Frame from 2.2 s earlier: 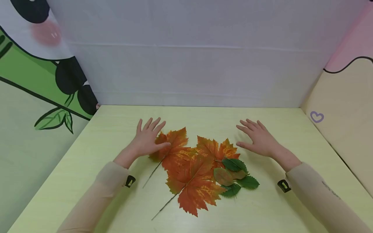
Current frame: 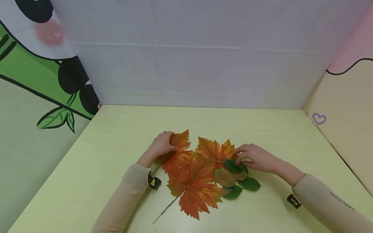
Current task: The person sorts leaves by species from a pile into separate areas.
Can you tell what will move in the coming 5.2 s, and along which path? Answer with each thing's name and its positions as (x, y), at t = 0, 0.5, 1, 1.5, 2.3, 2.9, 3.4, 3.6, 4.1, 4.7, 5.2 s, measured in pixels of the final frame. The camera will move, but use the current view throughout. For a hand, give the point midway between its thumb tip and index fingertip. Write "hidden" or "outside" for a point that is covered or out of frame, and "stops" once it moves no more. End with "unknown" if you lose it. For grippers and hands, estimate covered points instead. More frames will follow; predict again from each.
narrow dark green leaf: (242, 167) (241, 164) (243, 144) (251, 132) (268, 121) (279, 121) (281, 130) (280, 127) (277, 135) stops
right hand: (233, 164) (234, 159) (241, 144) (249, 133) (266, 121) (277, 121) (281, 128) (279, 126) (281, 126) (266, 136) (247, 149)

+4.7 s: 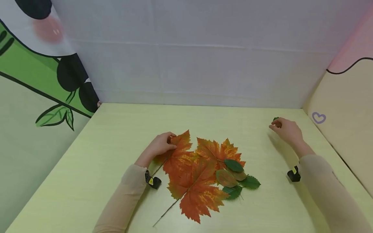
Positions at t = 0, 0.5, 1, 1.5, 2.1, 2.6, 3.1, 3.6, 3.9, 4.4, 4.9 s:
oval green leaf: (233, 166) (233, 166) (233, 166) (234, 166) (236, 164) (237, 162) (240, 154) (247, 144) (251, 138) (256, 133) (259, 127)
right hand: (265, 125) (248, 138) (236, 154) (233, 165) (234, 165) (236, 163) (237, 153) unknown

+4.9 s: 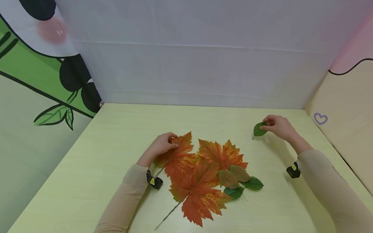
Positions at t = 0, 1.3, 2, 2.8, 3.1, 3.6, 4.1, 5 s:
oval green leaf: (261, 129) (265, 128) (266, 138) (264, 130) (263, 126) (262, 138) stops
left hand: (173, 141) (171, 144) (168, 148) (171, 144) (171, 143) (169, 147) stops
right hand: (255, 126) (261, 121) (263, 130) (260, 124) (260, 122) (262, 129) (252, 141) (223, 172)

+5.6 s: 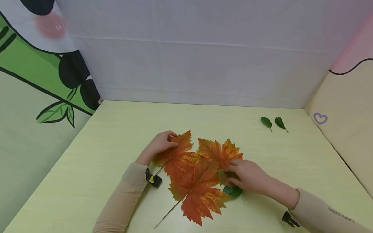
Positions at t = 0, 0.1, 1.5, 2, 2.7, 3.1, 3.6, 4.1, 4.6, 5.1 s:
small orange oval leaf: (225, 177) (225, 177) (228, 168) (233, 152) (245, 137) (247, 131) (259, 132) (277, 135) (288, 136) (290, 138)
right hand: (221, 176) (220, 177) (222, 165) (231, 150) (243, 134) (245, 130) (256, 130) (273, 132) (285, 134) (289, 134)

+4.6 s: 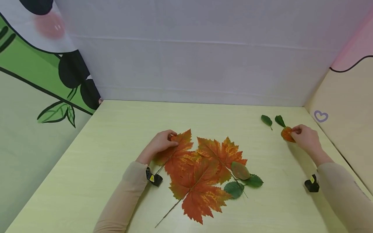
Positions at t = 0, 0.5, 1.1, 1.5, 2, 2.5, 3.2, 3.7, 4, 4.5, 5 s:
small red-orange oval leaf: (241, 171) (241, 171) (241, 171) (241, 171) (241, 171) (238, 170) (238, 169) (238, 165) (237, 165) (243, 159) (259, 151)
right hand: (286, 132) (289, 133) (275, 132) (254, 141) (237, 157) (233, 171) (235, 174) (236, 170) (234, 169) (240, 160) (253, 150)

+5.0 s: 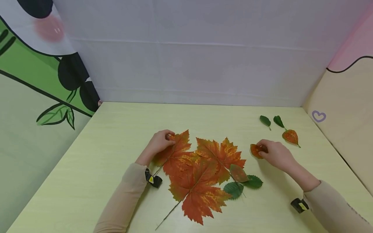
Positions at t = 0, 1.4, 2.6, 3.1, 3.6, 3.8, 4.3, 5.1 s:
small red-orange oval leaf: (258, 151) (279, 138) stops
small orange-green oval leaf: (238, 173) (238, 173) (238, 173) (238, 173) (238, 173) (238, 173) (237, 168) (242, 157)
right hand: (252, 150) (277, 137) (254, 145) (235, 167) (230, 175) (231, 176) (233, 171) (241, 155)

